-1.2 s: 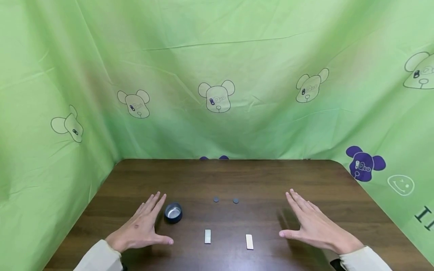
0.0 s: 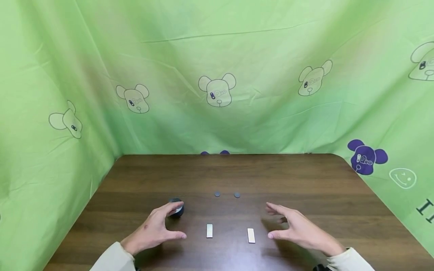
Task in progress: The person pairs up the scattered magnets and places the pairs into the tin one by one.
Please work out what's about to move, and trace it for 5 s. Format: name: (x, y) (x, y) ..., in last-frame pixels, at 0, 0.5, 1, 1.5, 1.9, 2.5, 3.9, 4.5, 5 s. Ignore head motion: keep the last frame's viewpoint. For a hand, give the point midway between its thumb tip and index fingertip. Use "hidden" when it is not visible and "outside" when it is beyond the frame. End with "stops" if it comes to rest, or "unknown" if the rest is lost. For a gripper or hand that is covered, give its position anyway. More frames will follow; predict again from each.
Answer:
silver rectangular magnet: (210, 231) (210, 231) (210, 231) (210, 231) (210, 231) (210, 231) (221, 231) (226, 231) (226, 230)
silver rectangular magnet: (251, 236) (251, 236) (251, 236) (251, 236) (251, 236) (249, 234) (236, 232) (232, 231) (232, 230)
left hand: (196, 219) (202, 225) (205, 227) (212, 229) (217, 231) (221, 231) (232, 230) (236, 230) (233, 227)
right hand: (278, 219) (276, 219) (274, 220) (267, 227) (261, 232) (257, 234) (246, 231) (241, 230) (240, 228)

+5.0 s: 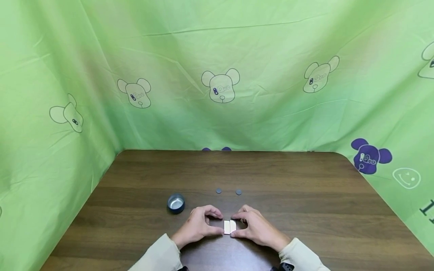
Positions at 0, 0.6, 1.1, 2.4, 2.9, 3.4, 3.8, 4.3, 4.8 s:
silver rectangular magnet: (227, 227) (227, 228) (227, 229) (230, 229) (230, 227) (228, 220) (223, 211) (214, 204) (208, 198)
silver rectangular magnet: (233, 227) (233, 228) (234, 228) (235, 234) (234, 232) (232, 225) (227, 217) (217, 209) (210, 204)
left hand: (235, 224) (223, 214) (205, 206) (185, 203) (192, 203) stops
right hand: (242, 226) (242, 228) (242, 229) (245, 229) (245, 227) (244, 220) (238, 212) (229, 204) (223, 199)

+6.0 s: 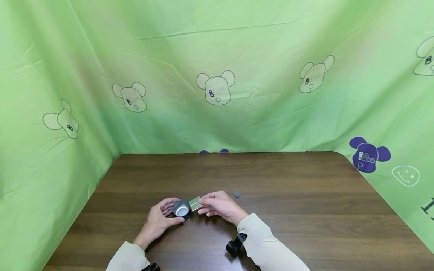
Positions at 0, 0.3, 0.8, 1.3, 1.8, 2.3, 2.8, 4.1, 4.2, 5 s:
silver rectangular magnet: (194, 201) (190, 201) (188, 201) (184, 205) (185, 205) (183, 205) (183, 205) hidden hidden hidden
silver rectangular magnet: (196, 206) (192, 205) (190, 206) (186, 211) (187, 209) (186, 208) (186, 208) hidden hidden hidden
left hand: (193, 209) (193, 209) (193, 208) (194, 208) (194, 209) (194, 209) (194, 209) (226, 192) stops
right hand: (209, 202) (206, 201) (203, 202) (199, 208) (200, 205) (200, 203) (199, 203) (241, 199) (244, 198) (251, 194)

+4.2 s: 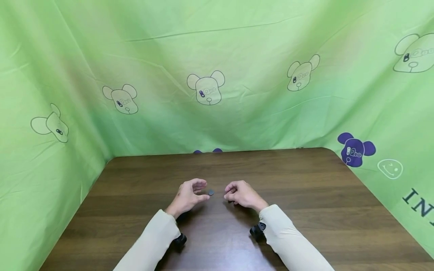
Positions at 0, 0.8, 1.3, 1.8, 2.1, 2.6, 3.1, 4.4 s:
dark round magnet: hidden (230, 193) (228, 193) (222, 194) stops
left hand: (219, 190) (222, 191) (223, 192) (224, 192) (225, 193) (225, 193) (211, 189) (190, 208)

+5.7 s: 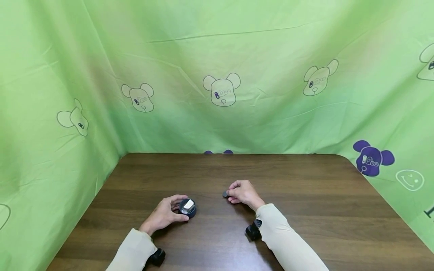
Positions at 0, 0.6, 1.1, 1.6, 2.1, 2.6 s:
dark round magnet: (224, 195) (216, 196) (210, 195) (204, 196) (197, 198) (193, 200)
dark round magnet: (228, 193) (220, 194) (215, 194) (208, 195) (201, 196) (196, 198)
right hand: (239, 193) (231, 193) (225, 193) (218, 195) (211, 196) (207, 198)

